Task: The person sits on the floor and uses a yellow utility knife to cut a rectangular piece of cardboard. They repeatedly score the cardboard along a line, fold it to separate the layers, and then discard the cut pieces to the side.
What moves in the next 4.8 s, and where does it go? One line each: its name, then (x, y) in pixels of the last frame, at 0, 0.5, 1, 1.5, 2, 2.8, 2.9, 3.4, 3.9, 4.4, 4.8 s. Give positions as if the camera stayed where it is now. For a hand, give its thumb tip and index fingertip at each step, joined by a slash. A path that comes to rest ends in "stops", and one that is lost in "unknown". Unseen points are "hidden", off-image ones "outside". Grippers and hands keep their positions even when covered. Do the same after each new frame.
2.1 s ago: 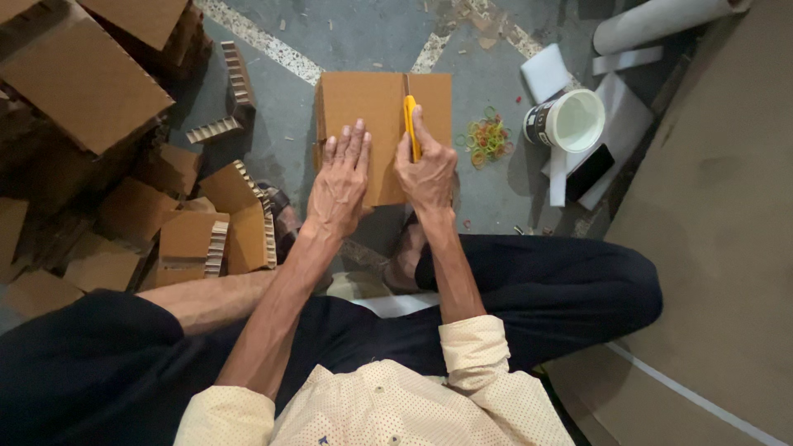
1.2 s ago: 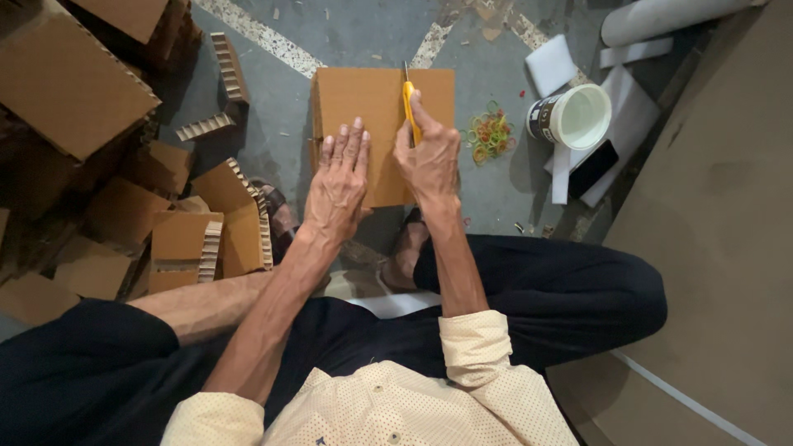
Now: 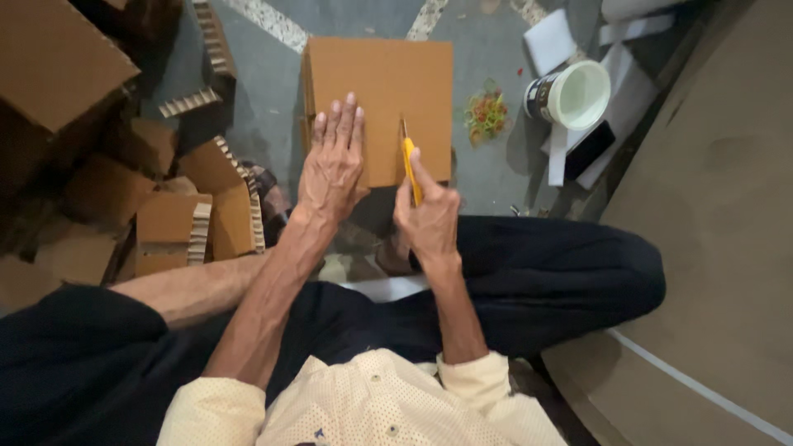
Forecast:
yellow utility knife: (410, 164) (410, 195) (411, 217) (413, 231) (413, 103) (413, 112) (410, 139) (405, 221) (461, 172) (492, 209) (468, 209)
honeycomb cardboard piece: (380, 151) (380, 150) (380, 151) (381, 149) (382, 150) (382, 151) (381, 150) (383, 149) (383, 146) (411, 197) (395, 210)
left hand: (361, 183)/(355, 107) (360, 187)/(354, 108) (361, 189)/(354, 109) (361, 189)/(355, 109) (364, 191)/(358, 108) (361, 180)/(357, 107) (361, 179)/(356, 107) (363, 181)/(356, 108) (362, 189)/(356, 105) (398, 230)/(372, 169) (394, 199)/(381, 190)
right hand: (408, 179)/(415, 147) (407, 208)/(414, 178) (407, 229)/(414, 200) (409, 253)/(414, 224) (409, 118)/(425, 83) (414, 129)/(417, 96) (412, 159)/(416, 127) (396, 228)/(411, 200) (437, 171)/(458, 168) (473, 195)/(472, 190) (430, 196)/(442, 181)

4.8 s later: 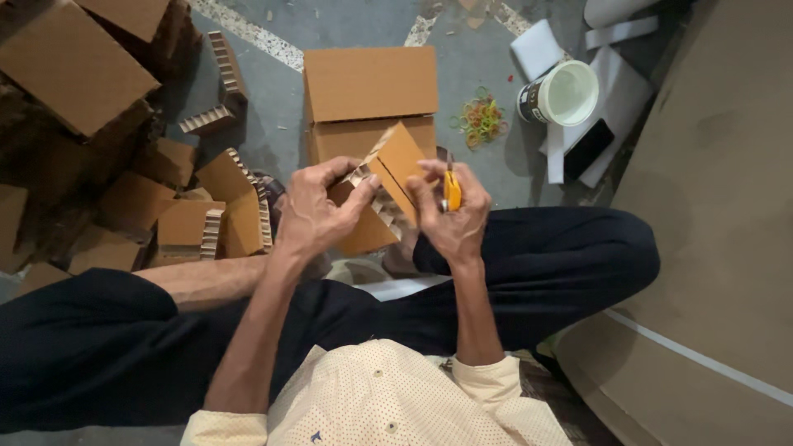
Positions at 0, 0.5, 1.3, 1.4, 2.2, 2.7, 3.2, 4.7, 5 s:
yellow utility knife: (452, 190) (421, 192) (425, 190) (432, 188) (489, 165) (635, 211) (476, 39) (498, 131) (498, 132)
honeycomb cardboard piece: (382, 192) (370, 202) (372, 211) (372, 212) (384, 182) (344, 154) hidden hidden hidden
honeycomb cardboard piece: (370, 83) (370, 83) (370, 83) (370, 83) (370, 83) (370, 83) (370, 83) (373, 169) (387, 177)
narrow cardboard strip: hidden hidden hidden hidden (437, 177) (614, 162) hidden hidden hidden
left hand: (378, 178)/(367, 174) (380, 192)/(375, 182) (380, 218)/(384, 188) (380, 217)/(385, 184) (378, 213)/(394, 171) (330, 196)/(324, 145) (289, 170)/(279, 133) (379, 196)/(318, 132) (363, 185)/(353, 165)
right hand: (415, 180)/(426, 165) (392, 184)/(392, 167) (391, 181)/(402, 172) (395, 176)/(406, 173) (466, 149)/(450, 154) (659, 185)/(648, 176) (440, 43)/(464, 16) (442, 148)/(466, 133) (445, 151)/(464, 131)

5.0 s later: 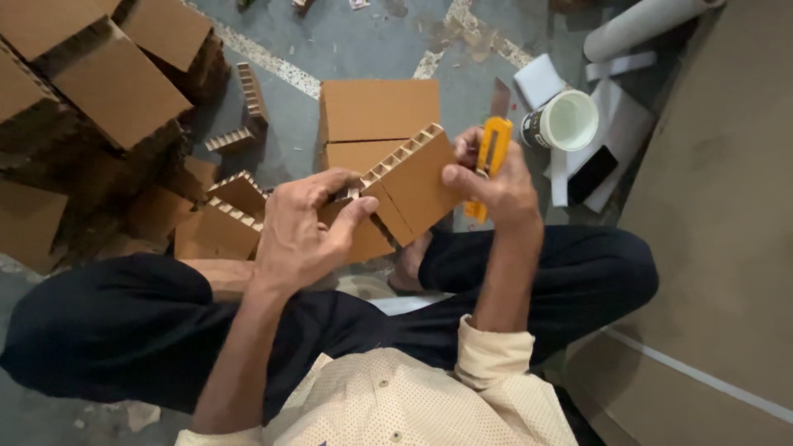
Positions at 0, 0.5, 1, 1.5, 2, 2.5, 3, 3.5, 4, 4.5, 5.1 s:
yellow utility knife: (491, 155) (490, 154) (392, 170) (422, 197) (420, 201) (545, 156) (464, 79) (456, 145) (446, 147) stops
honeycomb cardboard piece: (390, 196) (391, 196) (381, 230) (363, 198) (363, 208) (371, 187) hidden hidden hidden hidden hidden
honeycomb cardboard piece: (362, 157) (362, 157) (362, 157) (362, 157) (362, 157) (362, 157) (362, 157) (376, 166) (384, 169) (384, 166) (386, 162)
left hand: (369, 200)/(360, 183) (381, 210)/(370, 195) (387, 219)/(382, 201) (381, 201)/(368, 189) (380, 224)/(379, 205) (371, 211)/(366, 189) (147, 222)/(97, 177) (114, 290)/(69, 259) (322, 177)/(270, 126) (342, 145)/(322, 130) (344, 143)/(335, 127)
right hand: (443, 172)/(461, 155) (441, 181)/(456, 156) (389, 198)/(372, 180) (381, 200)/(385, 164) (381, 193)/(392, 174) (553, 130)/(525, 134) (443, 78)/(449, 58) (423, 154)/(451, 143) (417, 159)/(443, 130) stops

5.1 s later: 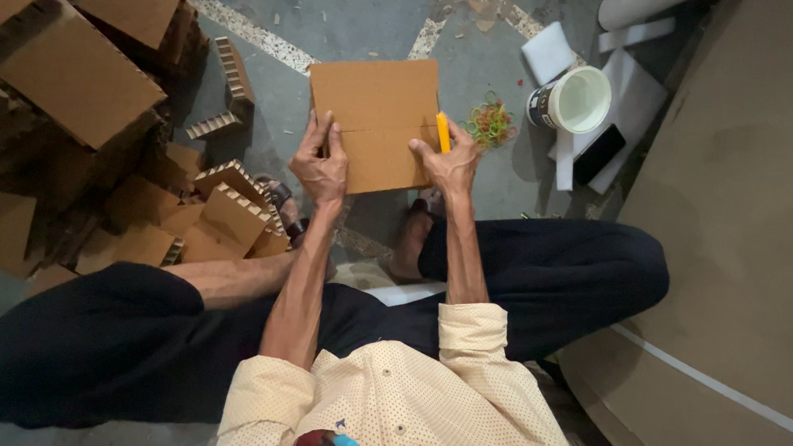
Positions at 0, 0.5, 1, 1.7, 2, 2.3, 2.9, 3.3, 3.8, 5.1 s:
yellow utility knife: (442, 131) (443, 128) (438, 126) (436, 121) (395, 97) (383, 89) (384, 118) (391, 205) (415, 147) (393, 102)
honeycomb cardboard piece: (380, 160) (379, 152) (373, 149) stops
left hand: (335, 127)/(325, 110) (383, 204)/(344, 117) (373, 196)/(355, 112) (372, 194)/(366, 114) (368, 180)/(367, 116) (361, 172)/(365, 115) (359, 171)/(368, 112) (375, 188)/(366, 116) (368, 195)/(364, 117) (359, 174)/(378, 123)
right hand: (414, 142)/(443, 115) (416, 140)/(444, 114) (414, 139)/(446, 103) (409, 134)/(447, 102) (395, 108)/(406, 77) (386, 102)/(392, 75) (390, 134)/(388, 113) (387, 221)/(393, 196) (414, 154)/(424, 128) (391, 108)/(397, 80)

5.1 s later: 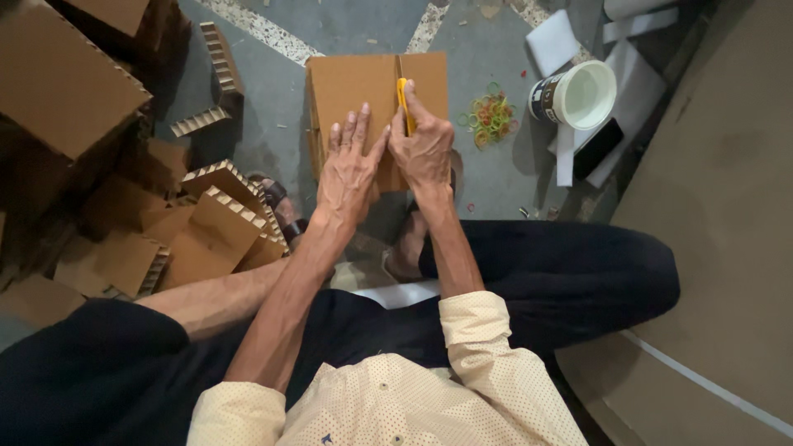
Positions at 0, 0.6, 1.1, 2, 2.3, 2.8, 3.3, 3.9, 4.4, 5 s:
yellow utility knife: (404, 102) (402, 80) (404, 114) (410, 179) (412, 205) (416, 230) (423, 153) (404, 98) (403, 117) (405, 223)
left hand: (366, 174)/(386, 122) (366, 175)/(385, 119) (374, 195)/(387, 125) (375, 196)/(384, 124) (374, 196)/(384, 124) (373, 198)/(383, 123) (376, 197)/(385, 127) (372, 187)/(385, 124) (371, 186)/(384, 125) (374, 198)/(381, 126)
right hand: (401, 108)/(409, 78) (403, 94)/(404, 63) (406, 129)/(410, 99) (407, 192)/(413, 165) (409, 215)/(414, 187) (412, 233)/(418, 208) (420, 163)/(430, 134) (403, 106)/(411, 75) (404, 127)/(404, 103) (398, 229)/(407, 208)

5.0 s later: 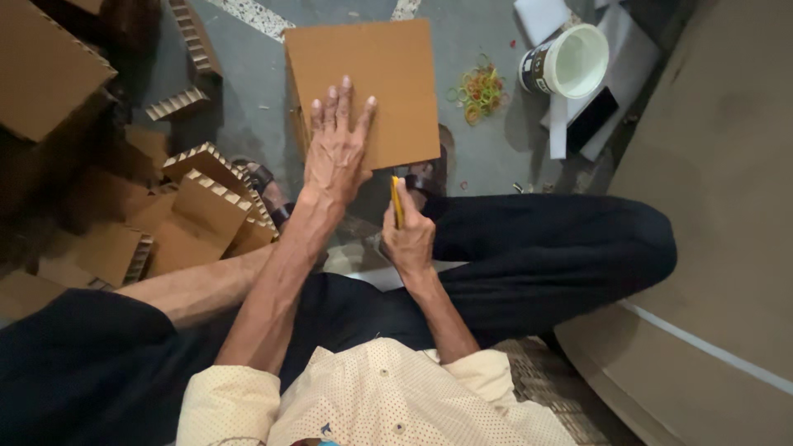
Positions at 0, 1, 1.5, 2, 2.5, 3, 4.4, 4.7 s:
yellow utility knife: (398, 201) (447, 165) (442, 207) (412, 208) (497, 168) (507, 117) (469, 131) (437, 161)
honeycomb cardboard piece: (370, 131) (370, 130) (379, 213) (364, 221) (387, 226) (99, 196) (166, 208) (166, 208)
honeycomb cardboard piece: (361, 59) (361, 59) (361, 59) (361, 59) (361, 59) (361, 59) (365, 137) (367, 183)
narrow cardboard strip: hidden hidden hidden hidden (452, 182) (474, 93) hidden hidden
left hand: (365, 175)/(370, 98) (342, 160)/(296, 118) (370, 193)/(363, 177) (371, 186)/(352, 187) (380, 233)/(382, 198) (118, 198)/(108, 168) (353, 134)/(323, 101) (366, 164)/(351, 153)
right hand: (391, 207)/(399, 184) (428, 138)/(444, 136) (436, 170)/(422, 172) (385, 205)/(400, 182) (479, 150)/(468, 152) (498, 80)/(489, 77) (446, 100)/(448, 98) (424, 112)/(417, 116)

